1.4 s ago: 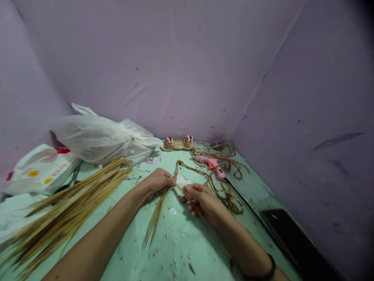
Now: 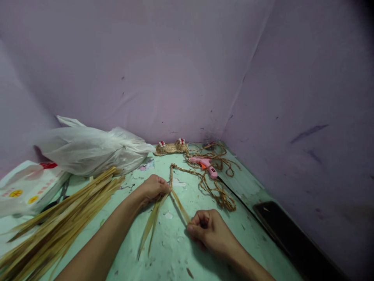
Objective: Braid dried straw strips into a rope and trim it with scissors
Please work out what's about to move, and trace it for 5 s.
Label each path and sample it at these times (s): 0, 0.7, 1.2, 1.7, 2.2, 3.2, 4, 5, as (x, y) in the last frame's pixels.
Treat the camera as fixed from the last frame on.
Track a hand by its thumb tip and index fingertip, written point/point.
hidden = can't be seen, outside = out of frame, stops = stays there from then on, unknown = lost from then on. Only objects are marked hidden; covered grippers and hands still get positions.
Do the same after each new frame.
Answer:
left hand: (171, 191)/(169, 193) (170, 188)/(168, 190) (165, 193)/(164, 199) (177, 197)/(176, 201) (171, 194)/(170, 195) (173, 191)/(170, 192) (181, 205)/(180, 205) (173, 195)/(170, 197)
right hand: (187, 230)/(191, 233) (171, 188)/(170, 191) (170, 190)/(171, 193) (173, 191)/(174, 191) (172, 192)/(172, 193) (179, 183)/(177, 188) (175, 194)/(173, 194) (181, 196)/(178, 197)

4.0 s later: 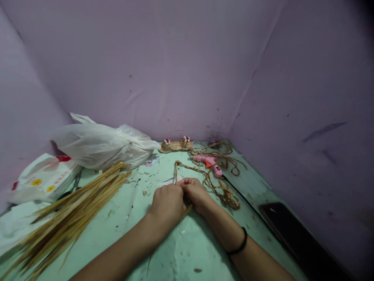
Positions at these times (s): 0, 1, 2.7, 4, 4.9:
left hand: (185, 200)/(183, 200) (177, 190)/(174, 192) (183, 208)/(184, 207) (174, 194)/(172, 195) (178, 204)/(178, 210)
right hand: (178, 189)/(177, 189) (184, 191)/(182, 193) (178, 193)/(179, 194) (175, 201)/(175, 204) (179, 195)/(179, 196)

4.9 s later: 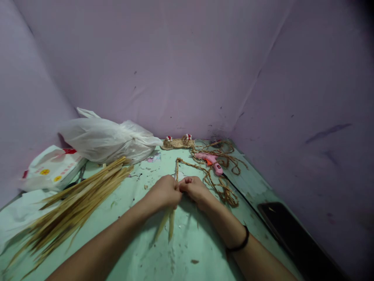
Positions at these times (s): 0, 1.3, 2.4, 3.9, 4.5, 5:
braided straw rope with loose ends: (176, 180) (177, 181) (176, 176) (175, 185) stops
left hand: (178, 199)/(178, 204) (176, 188)/(171, 189) (177, 200)/(177, 201) (178, 191)/(175, 192) (175, 196)/(174, 197) (174, 198)/(174, 200)
right hand: (179, 190)/(179, 192) (179, 196)/(176, 199) (179, 192)/(179, 190) (184, 182)/(185, 189) (179, 193)/(182, 196) (179, 194)/(182, 197)

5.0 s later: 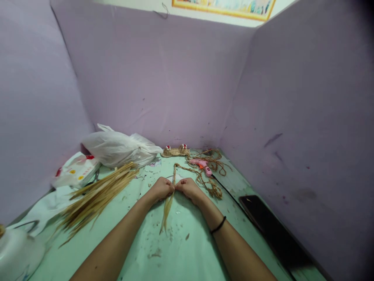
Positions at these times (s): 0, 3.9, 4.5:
long dried straw strip: hidden (172, 169) (184, 177)
right hand: (176, 188)/(178, 191) (168, 165)/(175, 169) (187, 177)/(186, 179)

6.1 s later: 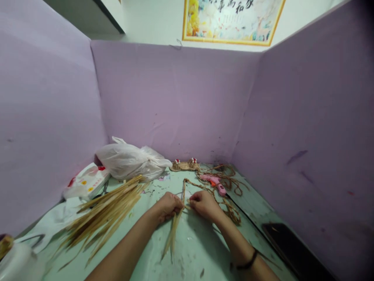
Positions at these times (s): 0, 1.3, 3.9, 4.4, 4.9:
long dried straw strip: (225, 222) (214, 235) (200, 245) (198, 255) (198, 253)
right hand: (193, 204)/(190, 208) (190, 209)/(188, 216) (181, 206)/(185, 206) (183, 209)/(187, 211) (187, 209)/(188, 211)

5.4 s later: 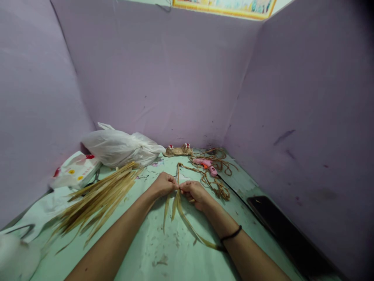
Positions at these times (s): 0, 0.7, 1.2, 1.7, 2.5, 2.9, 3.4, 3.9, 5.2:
long dried straw strip: (193, 232) (195, 229) (191, 229) (190, 226) (180, 236) (177, 237) (175, 240) (155, 238) (212, 237)
right hand: (181, 189)/(183, 191) (182, 188)/(186, 189) (182, 191)/(182, 191) (183, 189)/(180, 191) (186, 183)/(186, 187) (182, 191)/(184, 192) stops

